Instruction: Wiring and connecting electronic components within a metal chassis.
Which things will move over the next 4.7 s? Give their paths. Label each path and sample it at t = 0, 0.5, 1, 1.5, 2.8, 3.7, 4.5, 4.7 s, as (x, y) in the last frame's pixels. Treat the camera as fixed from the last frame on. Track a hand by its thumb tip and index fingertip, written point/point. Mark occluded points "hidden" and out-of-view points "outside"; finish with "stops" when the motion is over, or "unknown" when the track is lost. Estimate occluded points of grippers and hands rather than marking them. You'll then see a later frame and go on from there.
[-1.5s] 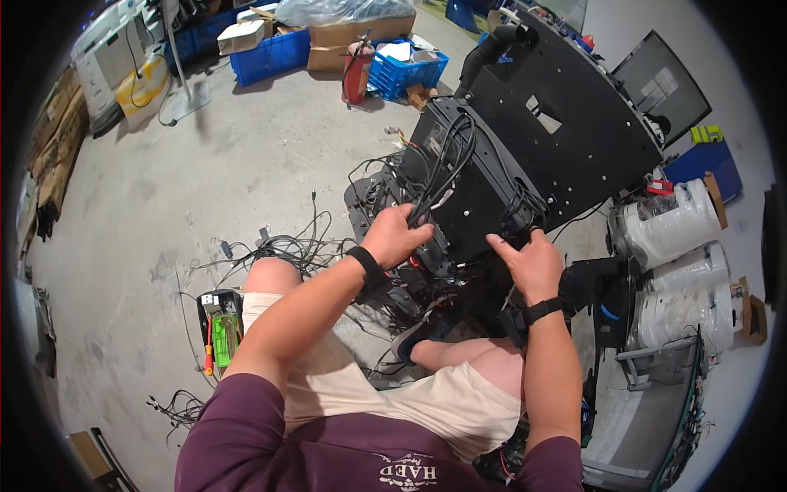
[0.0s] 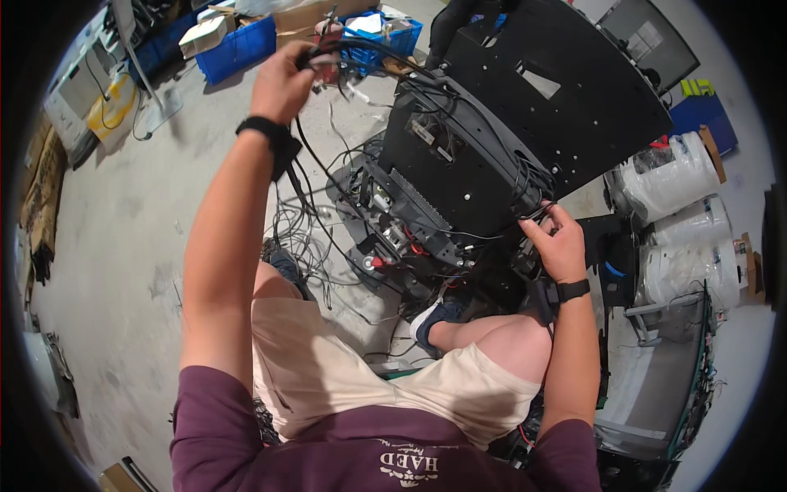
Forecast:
bundle of thick black cables: (338, 49) (398, 95) (409, 74) (393, 81) (402, 82) (400, 82) (379, 103) (367, 117)
black-handled screwdriver: hidden (548, 234) (483, 258) (448, 269) (447, 281) stops
left hand: (319, 63)/(319, 52) (374, 139)/(373, 110) (411, 82)/(393, 63) (390, 101)/(386, 104) (398, 100)/(389, 104) (398, 93)/(392, 106) (369, 128)/(371, 138) (369, 151)/(368, 155)
right hand: (526, 221)/(537, 213) (555, 216)/(553, 215) (454, 248)/(451, 236) (427, 264)/(427, 258) (432, 280)/(435, 276) stops

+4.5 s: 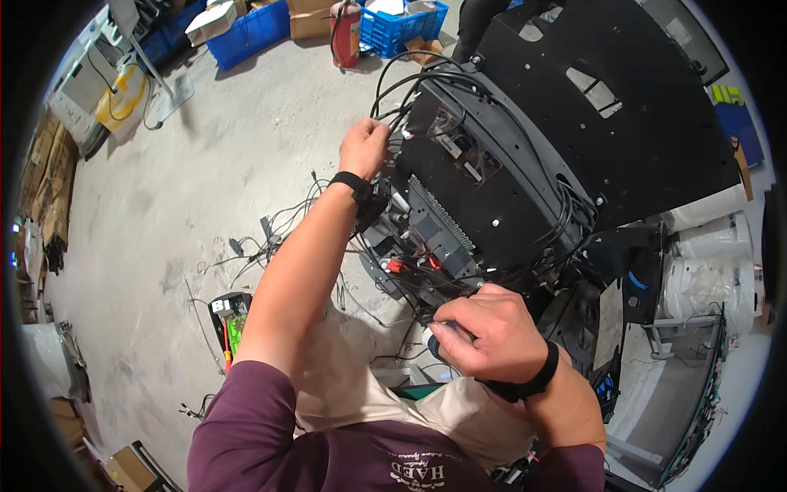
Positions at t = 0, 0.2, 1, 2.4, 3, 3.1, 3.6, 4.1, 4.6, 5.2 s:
black hinged chassis door: (475, 192) (475, 192) (475, 192) (475, 192) (475, 192) (475, 192) (475, 192) (470, 189) (455, 204) (474, 310)
bundle of thick black cables: (396, 101) (372, 121) stops
black-handled screwdriver: (459, 330) (458, 330) (456, 330) (413, 328) (415, 331) (416, 333) (419, 333) (418, 331) (423, 340) (555, 347)
left hand: (385, 126)/(388, 137) (386, 152)/(384, 156) (397, 152)/(391, 153) (390, 147)/(397, 158) (392, 148)/(389, 143) (391, 146)/(390, 142) (392, 148)/(388, 142) (389, 149)/(389, 146) (363, 175)/(372, 177) (376, 368)/(380, 355)
right hand: (444, 329)/(449, 326) (442, 329)/(447, 325) (444, 330)/(451, 327) (422, 346)/(438, 343) (423, 346)/(438, 342) (423, 345)/(437, 341) (426, 345)/(434, 339) (427, 346)/(441, 341) (428, 350)/(441, 343) (566, 284)/(555, 282)

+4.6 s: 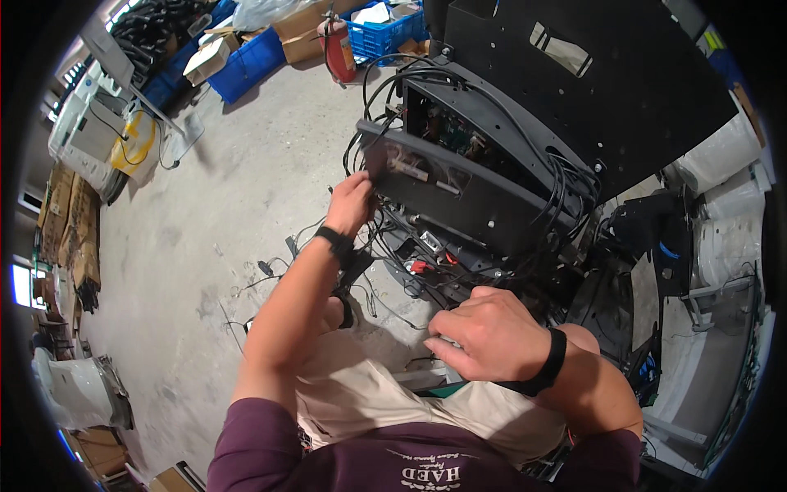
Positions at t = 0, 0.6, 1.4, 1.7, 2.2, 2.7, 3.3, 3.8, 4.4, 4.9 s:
black hinged chassis door: (455, 197) (487, 297) (568, 317) (594, 262) stops
black-handled screwdriver: (433, 336) (575, 331) hidden hidden hidden hidden (455, 317) (437, 319) (555, 294) (503, 266)
left hand: (368, 183)/(377, 184) (397, 368)/(402, 355) (479, 354)/(497, 331) (483, 318)/(488, 292) (435, 256)/(433, 239) (390, 276)/(398, 259) (445, 323)/(436, 320) (422, 314)/(422, 290) (415, 244)/(411, 231) (455, 241)/(448, 251)
right hand: (438, 345)/(451, 337) (576, 262)/(565, 261) (595, 344)/(619, 330) (650, 305)/(659, 298) (693, 299)/(690, 290) (530, 355)/(511, 335) (466, 316)/(460, 319) (450, 339)/(445, 322) (529, 305)/(531, 300) (501, 280)/(510, 253)

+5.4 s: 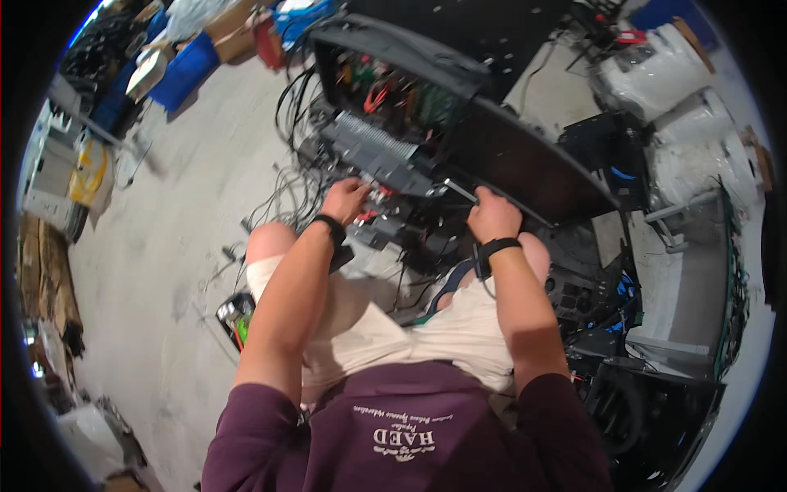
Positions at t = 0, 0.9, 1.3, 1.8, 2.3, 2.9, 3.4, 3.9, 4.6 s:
black-handled screwdriver: (469, 196) (473, 203) (454, 222) (437, 213) (410, 207) (201, 273) hidden hidden hidden
teal-handled cutting pliers: hidden hidden hidden hidden hidden (279, 326) (279, 326) (280, 321) (202, 258)
left hand: (367, 186)/(365, 194) (362, 193)/(356, 197) (384, 203)/(377, 210) (385, 212)/(376, 215) (397, 201)/(397, 214) (190, 264)/(198, 262) (267, 352)/(266, 351) (289, 325)/(283, 323) (203, 255)/(204, 250)
right hand: (478, 208)/(479, 198) (468, 209)/(476, 201) (456, 232)/(459, 236) (431, 222)/(437, 220) (402, 213)/(397, 201) (414, 201)/(414, 193) (429, 219)/(432, 211) (438, 237)/(440, 230) (390, 222)/(395, 203)

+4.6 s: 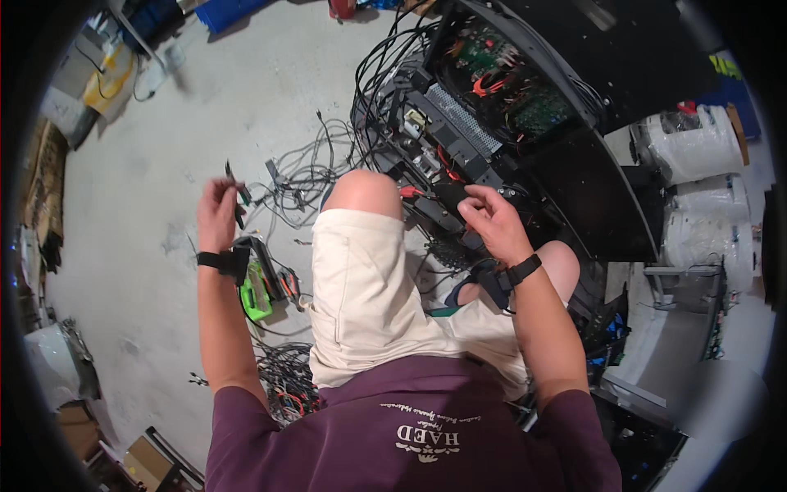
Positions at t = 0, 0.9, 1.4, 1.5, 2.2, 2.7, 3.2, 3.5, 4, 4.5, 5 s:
teal-handled cutting pliers: (236, 191) (479, 187) (464, 183) (464, 180) (455, 178) (452, 177) (456, 174) (441, 196) (502, 192) (516, 184) (501, 185)
long thin black cable: hidden hidden hidden hidden hidden hidden hidden (417, 159) (433, 174) (288, 123) (138, 196)
left hand: (231, 188)/(234, 182) (438, 156)/(436, 163) (443, 162)/(444, 170) (441, 162)/(443, 170) (441, 166)/(437, 168) (445, 163)/(432, 166) (438, 168)/(436, 169) (421, 147)/(422, 153) (438, 168)/(441, 172) (265, 83)/(267, 86) unknown
right hand: (461, 208)/(465, 191) (468, 196)/(454, 176) (454, 194)/(435, 185) (456, 190)/(435, 180) (439, 171)/(426, 161) (434, 172)/(421, 157) (434, 173)/(419, 162) (424, 202)/(411, 210) (496, 191)/(480, 194) (511, 177)/(495, 180) (502, 175)/(488, 177)

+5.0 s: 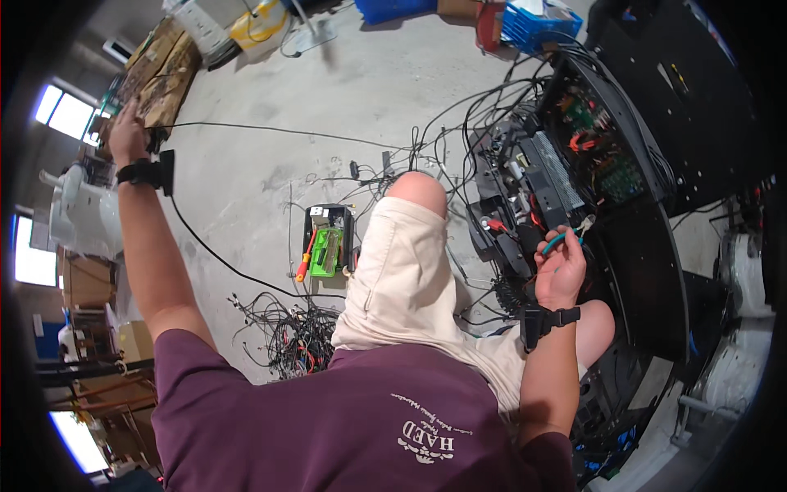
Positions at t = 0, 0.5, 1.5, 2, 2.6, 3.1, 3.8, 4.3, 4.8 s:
teal-handled cutting pliers: (568, 236) (556, 232) (489, 181) (546, 172) (623, 182) (751, 301) (573, 204) (553, 150) (520, 116)
long thin black cable: (264, 128) (240, 157) (413, 153) (432, 183) (479, 182) (546, 201) (332, 128) (330, 151) (411, 119)
left hand: (133, 107)/(138, 96) (114, 150)/(122, 137) (377, 125)/(386, 124) (384, 154)/(388, 153) (377, 220)/(374, 217) (422, 186)/(424, 187) (288, 124)/(306, 140) (262, 137)/(288, 164) (395, 80)/(409, 86)
right hand: (573, 229)/(561, 227) (555, 224)/(548, 224) (439, 203)/(452, 189) (506, 180)/(513, 171) (590, 165)/(600, 150) (734, 277)/(752, 242) (545, 217)/(551, 211) (532, 146)/(530, 148) (506, 116)/(503, 112)

